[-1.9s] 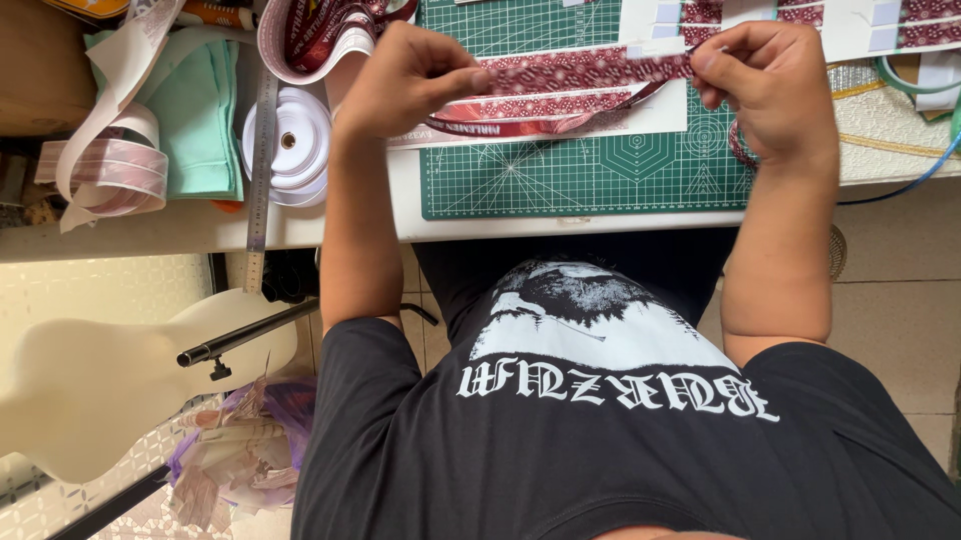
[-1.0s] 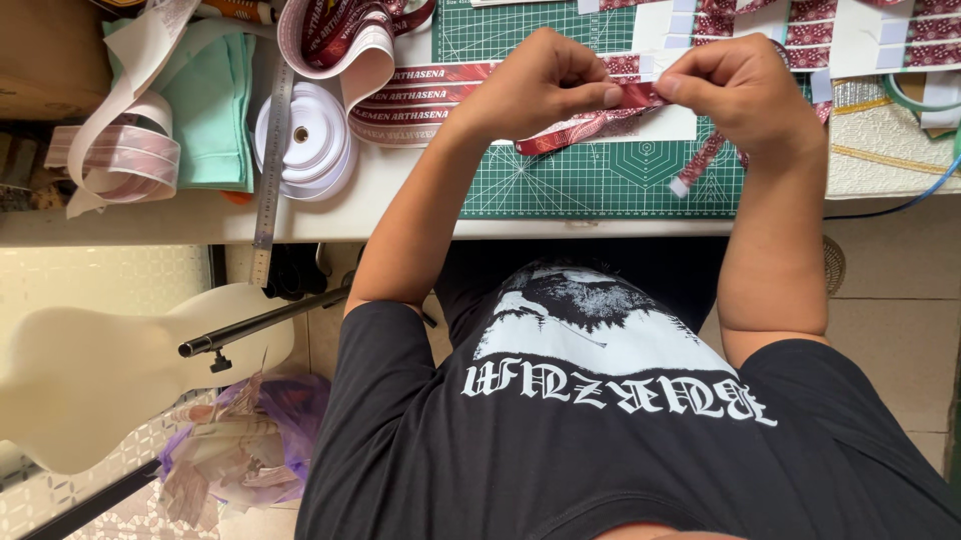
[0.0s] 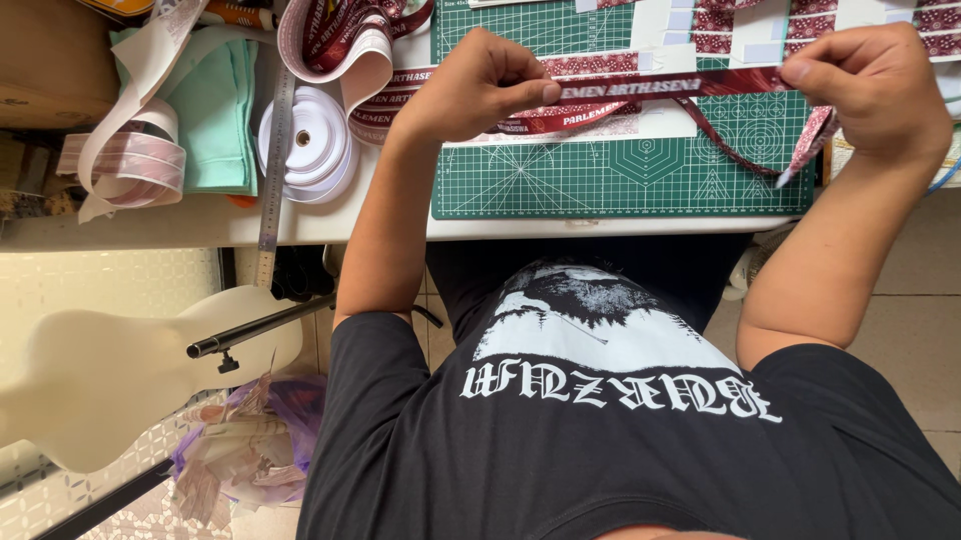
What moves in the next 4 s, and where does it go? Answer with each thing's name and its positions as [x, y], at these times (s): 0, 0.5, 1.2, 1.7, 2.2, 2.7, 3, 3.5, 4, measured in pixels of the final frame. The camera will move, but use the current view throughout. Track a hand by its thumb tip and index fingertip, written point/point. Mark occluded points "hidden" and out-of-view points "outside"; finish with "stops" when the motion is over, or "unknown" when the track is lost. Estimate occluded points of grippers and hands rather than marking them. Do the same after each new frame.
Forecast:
maroon printed lanyard strap: [661, 85] [588, 88] [611, 93] [600, 90] [605, 104] [605, 101] [609, 97] [638, 72] [642, 90]
left hand: [560, 93]/[549, 97] [598, 92]/[580, 101] [571, 97]/[554, 105] [518, 93]/[511, 97] [568, 99]/[555, 100] [594, 102]/[575, 114] [562, 100]/[553, 104] [496, 78]/[491, 83] [548, 87]/[539, 90]
right hand: [790, 71]/[786, 85] [596, 85]/[577, 85] [656, 85]/[654, 102] [690, 81]/[685, 96] [661, 77]/[674, 34] [622, 96]/[629, 112] [661, 88]/[661, 103] [745, 60]/[747, 80] [714, 72]/[736, 29]

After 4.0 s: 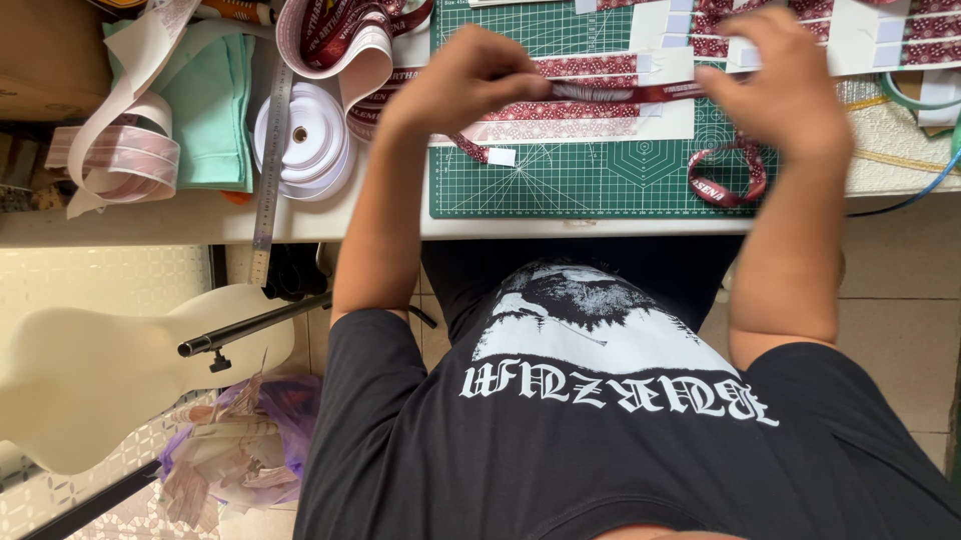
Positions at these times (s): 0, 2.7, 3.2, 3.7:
maroon printed lanyard strap: [638, 93] [708, 45] outside outside
right hand: [708, 75]/[729, 34] outside/[677, 13] unknown

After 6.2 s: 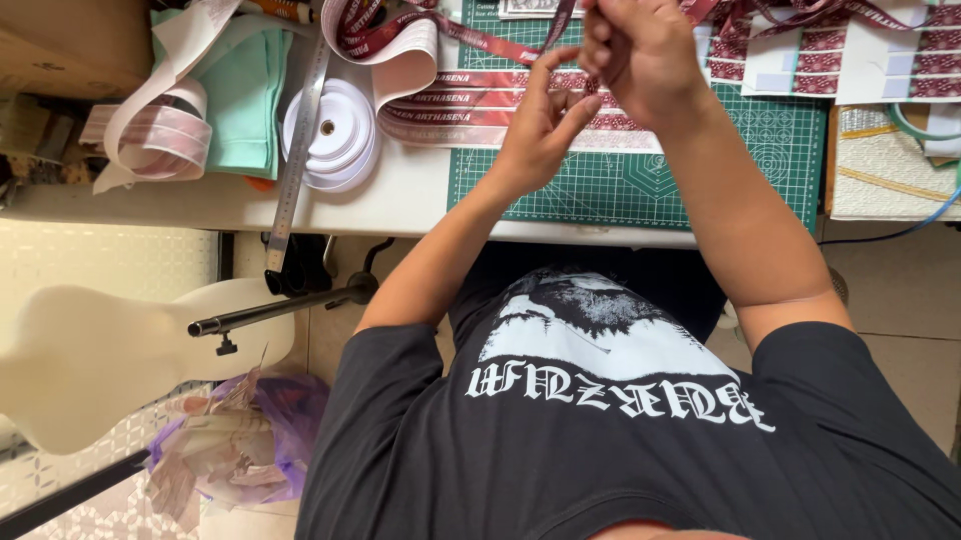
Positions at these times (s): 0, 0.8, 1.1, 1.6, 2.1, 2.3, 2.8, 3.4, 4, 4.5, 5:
maroon printed lanyard strap: [548, 37] [589, 113] [575, 108] [582, 112] [604, 111] [621, 78] [650, 105] [648, 104] [651, 95] [662, 84] [627, 104]
left hand: [597, 102]/[589, 68] [529, 112]/[511, 125] [499, 111]/[495, 120] [499, 111]/[492, 119] [588, 109]/[572, 112] [625, 84]/[609, 87] [621, 108]/[604, 113] [578, 106]/[564, 110] [524, 91]/[516, 94] [507, 91]/[497, 94] [620, 105]/[612, 110]
right hand: outside/[605, 12] [689, 114]/[681, 110] [728, 98]/[717, 99] [766, 103]/[754, 83] [690, 85]/[712, 51] [629, 81]/[622, 84] [693, 95]/[692, 105] [756, 97]/[758, 109] [822, 87]/[822, 98] [876, 71]/[877, 85] [632, 106]/[628, 115]

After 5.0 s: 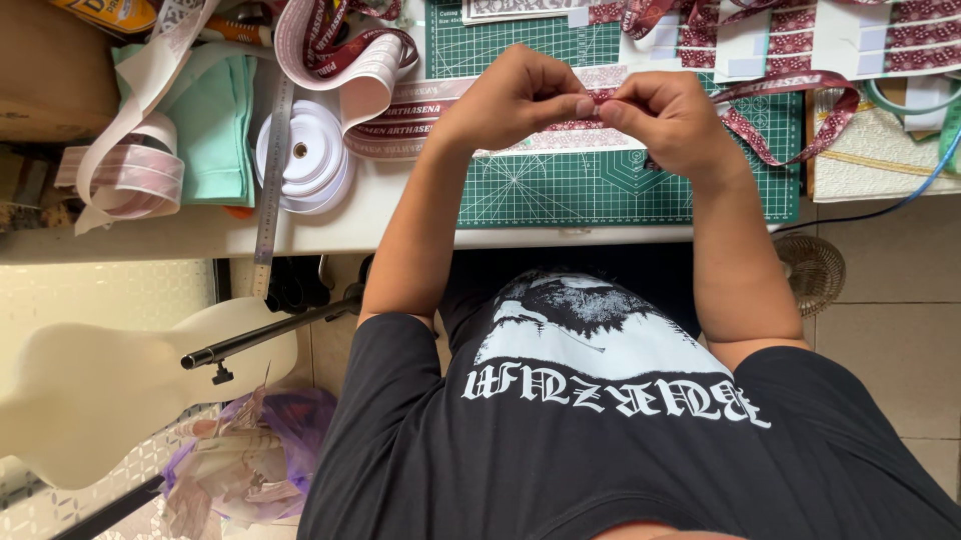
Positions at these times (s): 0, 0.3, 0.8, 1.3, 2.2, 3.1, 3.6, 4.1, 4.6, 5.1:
maroon printed lanyard strap: [601, 105] [620, 104] [659, 95] [720, 106] [673, 91] [614, 100] [622, 111] [624, 110] [627, 99] [647, 120]
left hand: [592, 107]/[586, 112] [573, 109]/[566, 113] [563, 103]/[554, 107] [584, 111]/[571, 113] [528, 95]/[522, 96] [542, 85]/[562, 59] [629, 97]/[635, 70] [612, 111]/[601, 121] [560, 100]/[549, 112] [536, 96]/[528, 107]
right hand: [606, 107]/[604, 115] [661, 100]/[659, 113] [715, 91]/[721, 79] [585, 95]/[577, 116] [701, 76]/[704, 101] [604, 115]/[617, 64] [635, 91]/[628, 94] [647, 93]/[640, 99] [689, 80]/[683, 88] [771, 70]/[767, 78]

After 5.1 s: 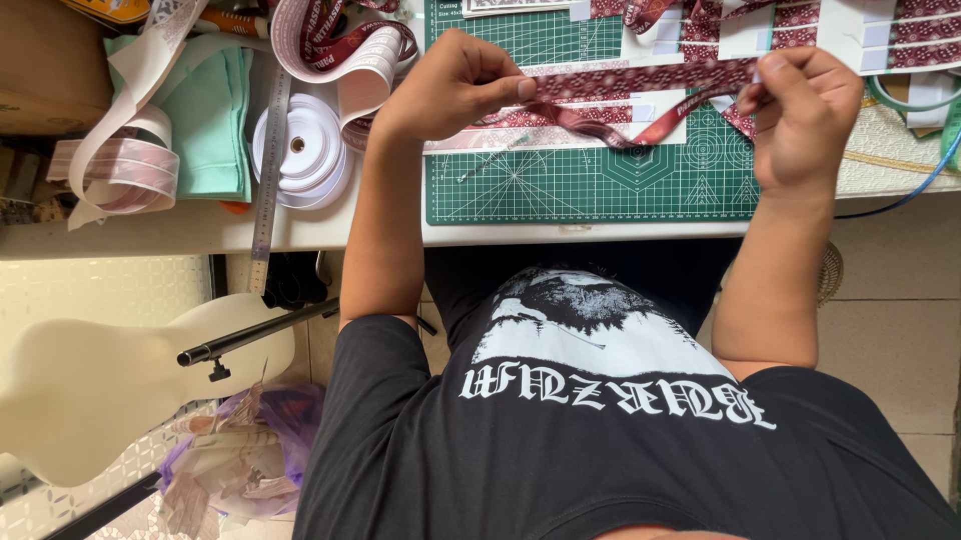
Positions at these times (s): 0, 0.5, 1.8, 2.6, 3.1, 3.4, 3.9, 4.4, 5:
maroon printed lanyard strap: [646, 112] [597, 120] [610, 99] [590, 94] [587, 104] [598, 103] [617, 91] [629, 101] [592, 102]
left hand: [532, 88]/[524, 99] [573, 111]/[563, 113] [536, 104]/[523, 113] [579, 104]/[571, 112] [568, 114]/[556, 123] [551, 108]/[539, 112] [521, 99]/[509, 108] [535, 102]/[528, 105] [543, 108]/[532, 115]
right hand: [772, 60]/[768, 69] [620, 96]/[630, 61] [694, 89]/[693, 98] [584, 101]/[568, 64] [609, 103]/[611, 118] [648, 94]/[648, 107] [723, 81]/[723, 94] [726, 84]/[736, 49] [634, 106]/[645, 117]

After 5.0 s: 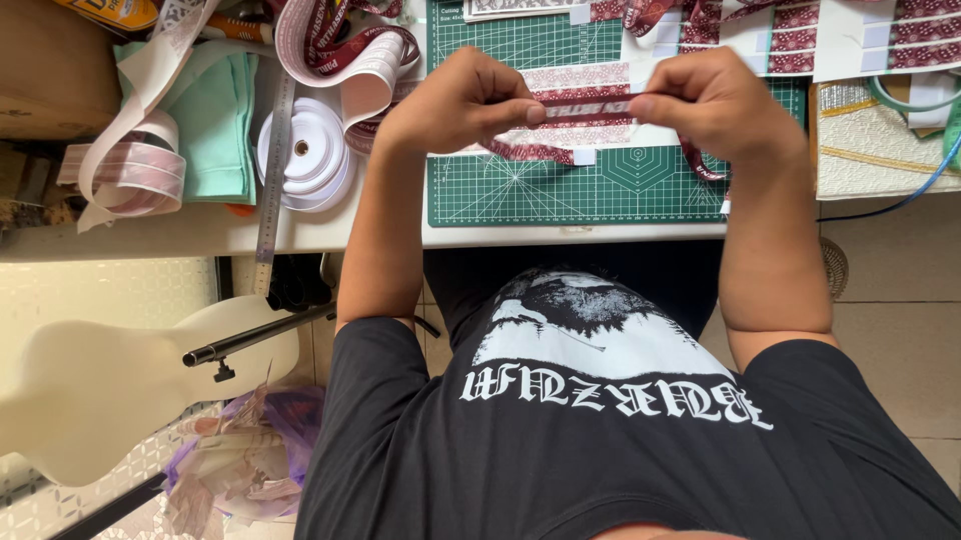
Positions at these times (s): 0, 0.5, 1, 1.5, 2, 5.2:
maroon printed lanyard strap: [593, 108] [651, 93] [708, 87] [729, 82] [814, 66] [684, 15]
left hand: [545, 114]/[534, 121] [531, 111]/[515, 120] [512, 104]/[500, 114] [469, 97]/[464, 112] [500, 98]/[491, 114] unknown
right hand: [635, 112]/[646, 123] [728, 90]/[734, 103] [789, 80]/[791, 99] [831, 72]/[828, 87] outside/[943, 93] [686, 30]/outside

